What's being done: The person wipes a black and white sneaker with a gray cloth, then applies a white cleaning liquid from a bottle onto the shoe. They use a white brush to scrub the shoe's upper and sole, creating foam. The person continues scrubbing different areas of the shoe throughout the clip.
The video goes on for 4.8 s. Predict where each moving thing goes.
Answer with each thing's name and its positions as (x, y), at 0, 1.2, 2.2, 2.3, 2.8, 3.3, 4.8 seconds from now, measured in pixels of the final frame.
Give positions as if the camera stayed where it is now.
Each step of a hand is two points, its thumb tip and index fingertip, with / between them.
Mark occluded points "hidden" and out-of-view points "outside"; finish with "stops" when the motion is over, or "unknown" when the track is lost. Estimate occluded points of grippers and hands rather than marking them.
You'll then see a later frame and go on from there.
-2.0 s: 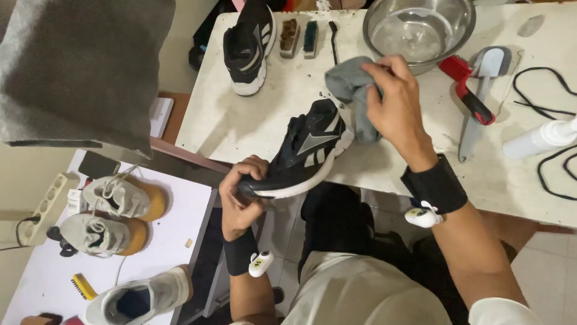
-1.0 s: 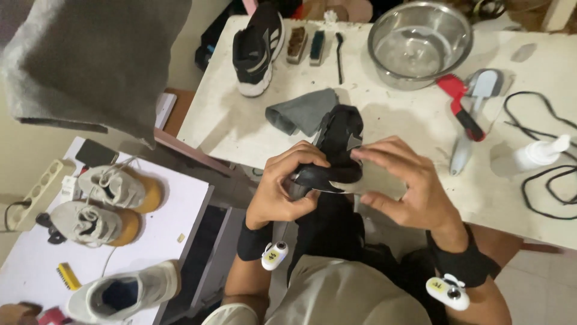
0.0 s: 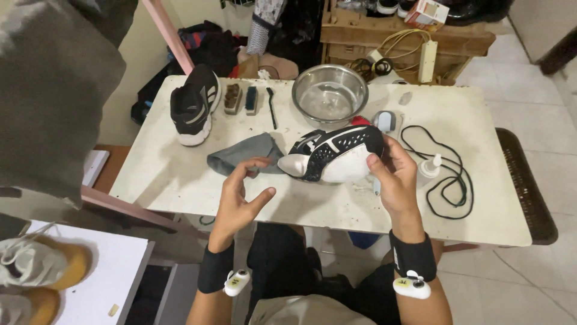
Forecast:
black and white sneaker: (334, 155) (339, 169) (319, 176) (316, 177) (290, 186) (239, 180) (292, 221)
gray cloth: (245, 153) (245, 153) (245, 153) (245, 153) (245, 153) hidden (298, 190)
left hand: (276, 189)/(267, 164) (281, 179)/(294, 183) (284, 203)/(272, 193) (284, 206)/(269, 191) (259, 221)/(252, 214) (213, 224)/(221, 209) (268, 234)/(270, 232)
right hand: (369, 154)/(373, 134) (384, 141)/(381, 131) (368, 143)/(361, 133) (370, 147)/(365, 135) (355, 146)/(349, 135) (272, 171)/(274, 161) (311, 224)/(300, 207)

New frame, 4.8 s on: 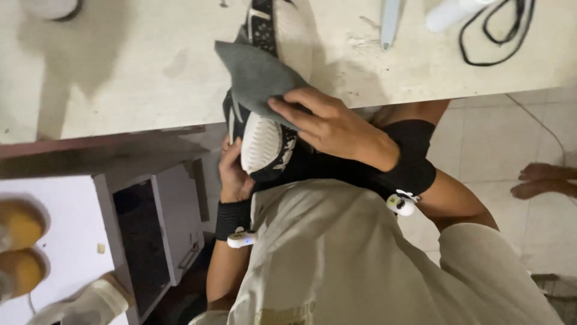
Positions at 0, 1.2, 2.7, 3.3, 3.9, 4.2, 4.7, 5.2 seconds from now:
black and white sneaker: (266, 113) (258, 94) (254, 99) (261, 90) (253, 98) (255, 100) (254, 99) (262, 98)
gray cloth: (261, 79) (309, 9) (267, 62) outside outside outside outside (280, 16)
right hand: (293, 120)/(272, 102) (312, 74)/(306, 57) (288, 115)/(286, 100) (343, 1)/outside (262, 57)/(252, 29) (277, 46)/(273, 25) (265, 38)/(248, 18) (328, 23)/(319, 2)

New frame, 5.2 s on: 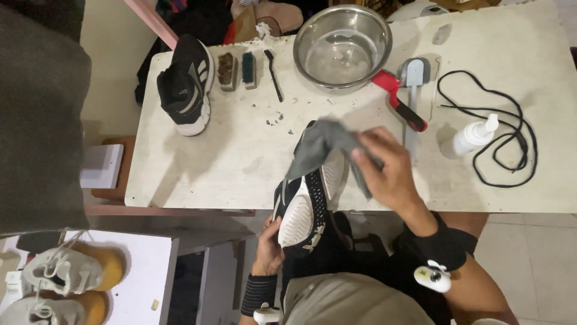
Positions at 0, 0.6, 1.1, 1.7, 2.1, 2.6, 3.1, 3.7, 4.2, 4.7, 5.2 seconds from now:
black and white sneaker: (308, 191) (311, 185) (295, 159) (319, 160) (321, 166) (311, 176) (309, 181) (321, 166) (320, 161) (329, 160) (329, 159)
gray cloth: (325, 146) (332, 121) (322, 143) (333, 208) (350, 171) (320, 118) (268, 144) (268, 144) (268, 144) (268, 144) (273, 138)
left hand: (281, 219)/(285, 210) (280, 212)/(280, 209) (297, 201)/(285, 216) (309, 217)/(292, 213) (313, 223)/(297, 216) (310, 220)/(292, 213) (289, 201)/(284, 187) (296, 172)/(296, 166) (297, 168)/(296, 164) (300, 166)/(299, 164) (285, 150)/(298, 147)
right hand: (355, 152)/(351, 138) (342, 135)/(339, 127) (325, 166)/(322, 150) (340, 227)/(329, 220) (354, 194)/(348, 181) (317, 147)/(316, 132) (300, 144)/(298, 118) (331, 184)/(330, 163) (319, 185)/(323, 180) (353, 183)/(339, 161) (342, 183)/(339, 165)

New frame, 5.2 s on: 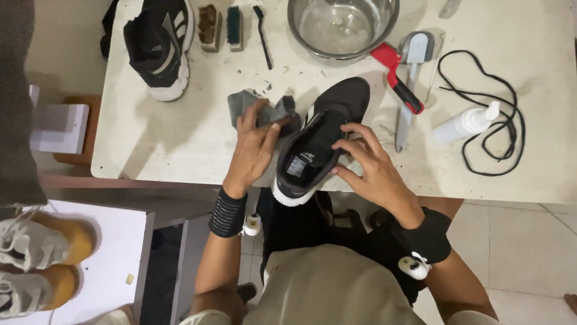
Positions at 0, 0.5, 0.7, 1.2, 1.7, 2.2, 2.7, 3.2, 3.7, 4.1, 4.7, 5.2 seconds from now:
black and white sneaker: (321, 137) (323, 139) (327, 133) (327, 133) (327, 133) (327, 133) (332, 129) (330, 133) (330, 134) (328, 129) (320, 140) (318, 143)
gray cloth: (261, 110) (248, 102) (246, 106) stops
white pump bottle: (465, 124) (465, 124) (465, 124) (477, 122) (462, 133) (467, 128) (468, 125) (473, 130) (382, 141) (379, 138) (373, 142) (376, 144)
left hand: (275, 126)/(289, 122) (262, 132)/(260, 116) (289, 146)/(289, 136) (341, 213)/(327, 180) (322, 234)/(308, 220) (319, 199)/(316, 184) (334, 191)/(319, 173) (343, 172)/(321, 168) (342, 181)/(336, 159) (352, 159)/(341, 135) (321, 179)/(326, 122) (314, 178)/(319, 117)
right hand: (334, 165)/(332, 146) (340, 162)/(335, 137) (368, 161)/(365, 150) (451, 122)/(514, 101) (446, 127)/(468, 121) (444, 125)/(471, 111) (447, 127)/(481, 114) (457, 134)/(509, 109) (375, 149)/(393, 119) (371, 146)/(389, 118) (365, 152)/(380, 120) (366, 149)/(387, 114)

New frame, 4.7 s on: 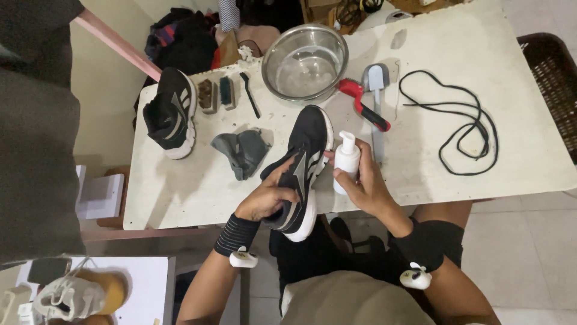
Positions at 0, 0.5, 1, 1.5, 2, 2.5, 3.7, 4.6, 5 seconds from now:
black and white sneaker: (303, 170) (302, 172) (302, 170) (301, 172) (302, 173) (304, 173) (292, 173) (288, 170) (294, 168)
white pump bottle: (346, 163) (347, 165) (349, 159) (335, 147) (338, 143) (334, 152) (319, 187) (371, 171) (436, 137)
left hand: (304, 203)/(303, 153) (299, 203)/(298, 150) (298, 211)/(296, 162) (302, 207)/(298, 163) (308, 211)/(305, 167) (308, 211)/(306, 168) (287, 198)/(288, 145) (278, 191)/(278, 139) (286, 191)/(285, 139)
right hand: (334, 172)/(344, 144) (335, 170)/(348, 138) (339, 161)/(345, 124) (322, 155)/(323, 124) (325, 153)/(325, 117) (323, 161)/(316, 127) (310, 195)/(305, 167) (363, 174)/(374, 140) (415, 141)/(466, 112)

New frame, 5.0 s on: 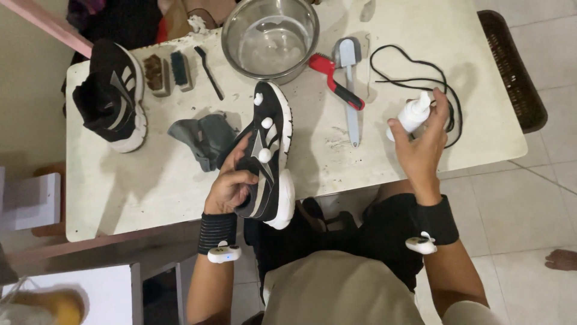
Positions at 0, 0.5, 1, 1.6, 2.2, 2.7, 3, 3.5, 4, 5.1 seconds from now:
red brush with black handle: (334, 82) (334, 82) (331, 77) (291, 48) (288, 47) (276, 23) (280, 37) (286, 53) (313, 22) (325, 58)
right hand: (390, 120)/(441, 89) (347, 129)/(350, 118) (345, 100)/(343, 81) (303, 58)/(305, 49) (298, 51)/(301, 52) (303, 47)/(298, 26) (302, 59)/(301, 41) (304, 67)/(301, 51) (329, 48)/(332, 31) (354, 108)/(360, 84)

